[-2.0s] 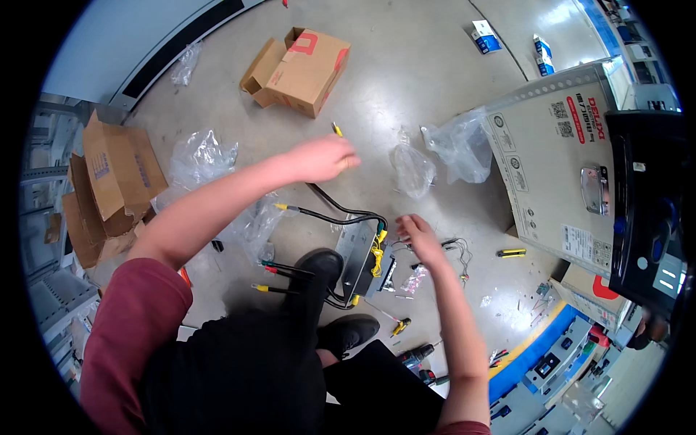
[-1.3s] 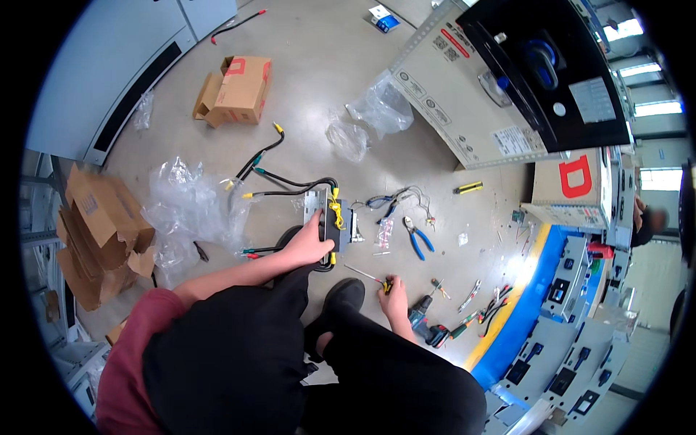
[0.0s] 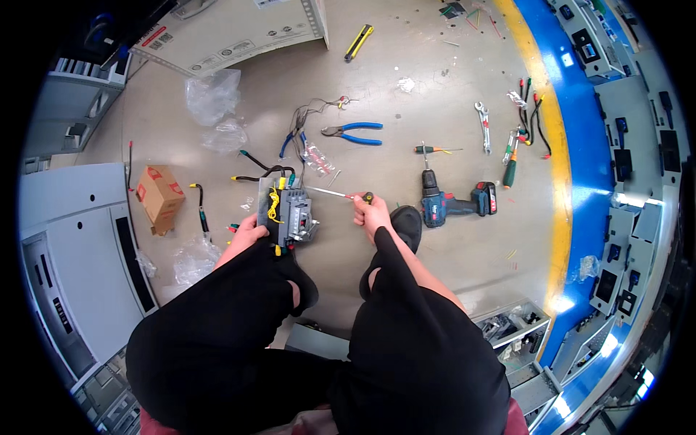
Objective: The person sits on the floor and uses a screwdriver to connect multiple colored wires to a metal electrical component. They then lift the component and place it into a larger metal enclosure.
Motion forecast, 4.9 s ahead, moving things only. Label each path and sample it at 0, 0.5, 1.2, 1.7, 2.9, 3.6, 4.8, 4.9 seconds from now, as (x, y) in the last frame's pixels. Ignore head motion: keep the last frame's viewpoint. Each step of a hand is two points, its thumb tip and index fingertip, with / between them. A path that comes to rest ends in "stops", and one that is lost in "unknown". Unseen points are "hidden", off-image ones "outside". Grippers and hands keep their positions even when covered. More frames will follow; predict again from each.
grey circuit breaker on metal plate with wires: (288, 214) (286, 212) (282, 211) (283, 211) (306, 217) (305, 216) (275, 219) (278, 217)
T-handle screwdriver with black and yellow grip: (352, 197) (350, 197) (333, 194) (337, 198) (358, 196) (359, 199) (315, 216) (329, 201)
left hand: (266, 233)/(274, 217) (265, 232)/(274, 217) (260, 231)/(269, 216) (261, 232)/(268, 219) (310, 179)/(304, 181) (294, 198)/(293, 197) (254, 198)/(259, 200) (257, 196)/(263, 199)
right hand: (355, 196)/(349, 198) (352, 199)/(352, 197) (331, 191)/(330, 199) (333, 205)/(346, 198) (360, 198)/(368, 198) (365, 206)/(366, 199) (322, 219)/(324, 210) (331, 210)/(331, 212)

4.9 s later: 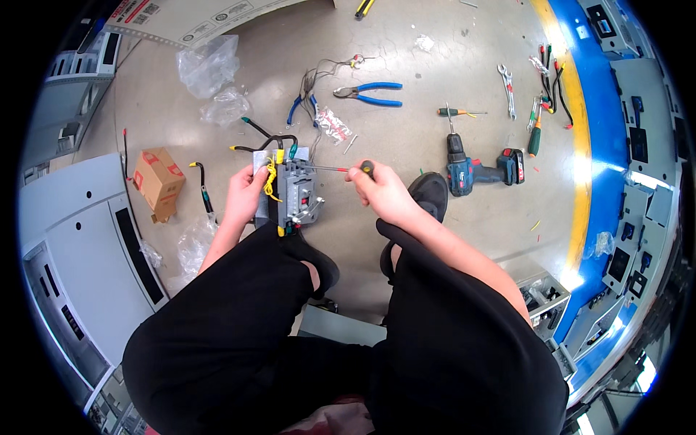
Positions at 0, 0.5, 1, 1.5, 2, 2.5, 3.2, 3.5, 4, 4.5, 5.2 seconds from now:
grey circuit breaker on metal plate with wires: (288, 191) (314, 190) (313, 189) (309, 190) (310, 191) (308, 190) (309, 191) (309, 192) (307, 191) stops
T-handle screwdriver with black and yellow grip: (348, 171) (374, 170) (370, 174) (365, 172) (366, 175) (364, 171) (364, 171) (365, 171) (364, 171) (365, 171) (360, 168)
left hand: (265, 170)/(271, 172) (293, 167)/(285, 178) (294, 166)/(293, 174) (291, 171)/(286, 178) (312, 138)/(314, 133) (309, 135)/(309, 138) (305, 133)/(307, 144) (311, 133)/(313, 141) (311, 139)/(311, 146) (308, 142)/(301, 146) (306, 138)/(299, 145)
right hand: (351, 180)/(351, 183) (380, 172)/(377, 181) (374, 164)/(382, 184) (373, 172)/(388, 172) (373, 179)/(389, 174) (369, 171)/(386, 171) (369, 171)/(381, 173) (370, 171)/(383, 174) (369, 171)/(381, 176) (367, 168)/(378, 176) (367, 161)/(372, 177)

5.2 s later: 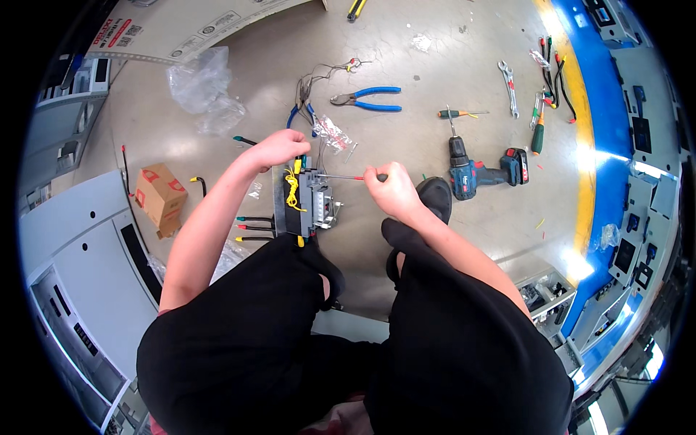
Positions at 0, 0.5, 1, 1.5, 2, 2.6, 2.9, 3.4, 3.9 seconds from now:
grey circuit breaker on metal plate with wires: (304, 201) (301, 201) (298, 204) (282, 210) (288, 205) (287, 212) stops
T-handle screwdriver with black and yellow grip: (361, 177) (357, 175) (344, 180) (308, 219) (318, 199) (316, 207) (314, 215) stops
left hand: (305, 148)/(299, 156) (300, 141)/(298, 148) (267, 183)/(270, 189) (247, 194)/(256, 193) (251, 187)/(260, 184) (261, 176)/(257, 172) (269, 177)/(265, 180) (265, 167)/(266, 172) (268, 170)/(265, 177)
right hand: (368, 170)/(374, 185) (364, 167)/(374, 185) (342, 196)/(350, 196) (315, 250)/(317, 228) (316, 206)/(331, 217) (321, 227)/(335, 224) (323, 237)/(332, 234) stops

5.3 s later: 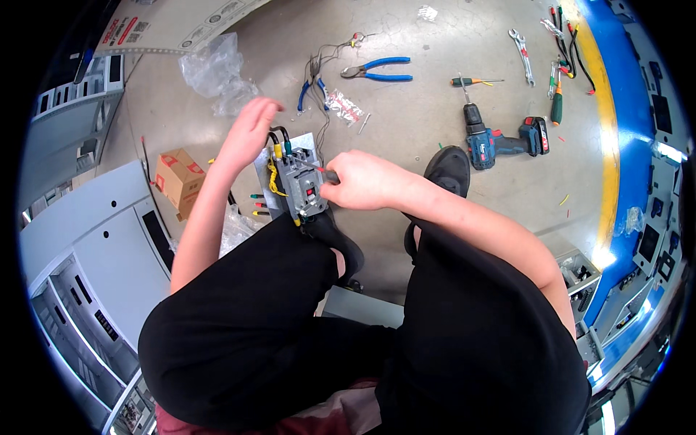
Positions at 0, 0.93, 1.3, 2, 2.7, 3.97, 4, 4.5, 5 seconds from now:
T-handle screwdriver with black and yellow grip: (325, 173) (325, 172) (334, 172) (359, 165) (355, 171) (357, 162) (357, 162) (357, 158) (349, 151)
left hand: (274, 113)/(276, 113) (257, 141)/(264, 148) (262, 142)/(266, 157) (248, 151)/(258, 161) (258, 167)/(268, 175) (262, 175)/(270, 180) (263, 176)/(270, 181) (264, 177)/(270, 182) (265, 168)/(270, 172)
right hand: (325, 191)/(341, 190) (318, 178)/(341, 188) (332, 179)/(349, 196) (366, 178)/(371, 180) (361, 179)/(371, 184) (359, 164)/(371, 163) (359, 164)/(372, 165) (357, 158)/(370, 173) (355, 159)/(364, 149)

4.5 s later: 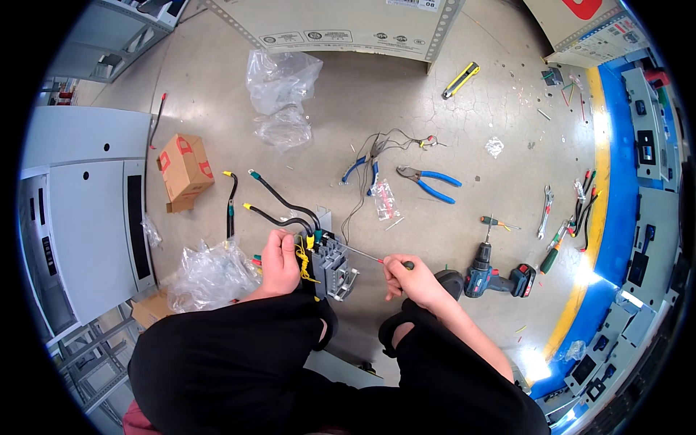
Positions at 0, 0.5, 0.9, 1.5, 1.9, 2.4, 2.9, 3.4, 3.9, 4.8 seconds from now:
grey circuit breaker on metal plate with wires: (327, 266) (327, 260) (345, 250) (347, 243) stops
T-handle screwdriver with black and yellow grip: (384, 261) (382, 255) (395, 230) (401, 219) (395, 221) (396, 221) (404, 218) (396, 221) (396, 199) (402, 208)
left hand: (289, 236)/(291, 241) (294, 228)/(295, 231) (332, 209)/(326, 211) (381, 227)/(380, 221) (376, 220)/(376, 217) (383, 225)/(384, 222) (388, 218)/(388, 209) (378, 198)/(378, 198) (360, 200)/(354, 196) (356, 206)/(347, 204)
right hand: (385, 262)/(390, 279) (385, 265)/(396, 258) (407, 234)/(409, 234) (411, 225)/(412, 222) (408, 224)/(408, 223) (407, 219)/(409, 211) (403, 213)/(404, 206) (390, 190)/(395, 173) (403, 185)/(399, 200) (423, 218)/(414, 200)

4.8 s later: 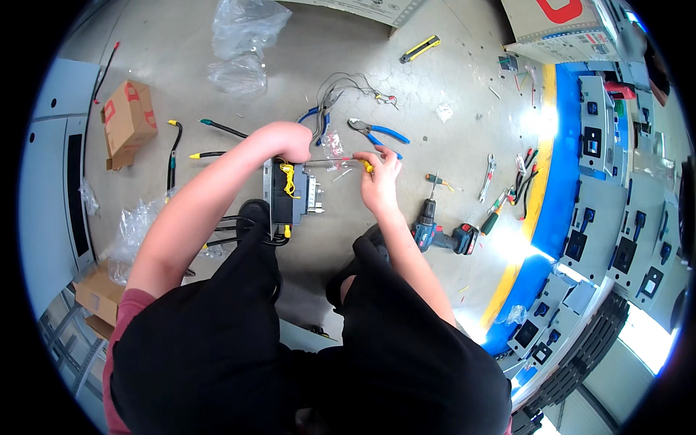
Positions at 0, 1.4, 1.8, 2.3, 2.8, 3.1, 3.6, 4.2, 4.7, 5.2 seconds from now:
T-handle screwdriver with black and yellow grip: (350, 160) (324, 163) (327, 161) (337, 162) (338, 161) (338, 159) (336, 159) (335, 161) (341, 157) (328, 157)
right hand: (370, 171)/(363, 153) (338, 164)/(337, 162) (329, 162)/(328, 162) (326, 162)/(327, 162) (329, 164)/(330, 166) (328, 160)/(326, 154) (330, 162)/(329, 158) (333, 165)/(332, 163) (336, 163)/(335, 163) (342, 157)/(340, 151)

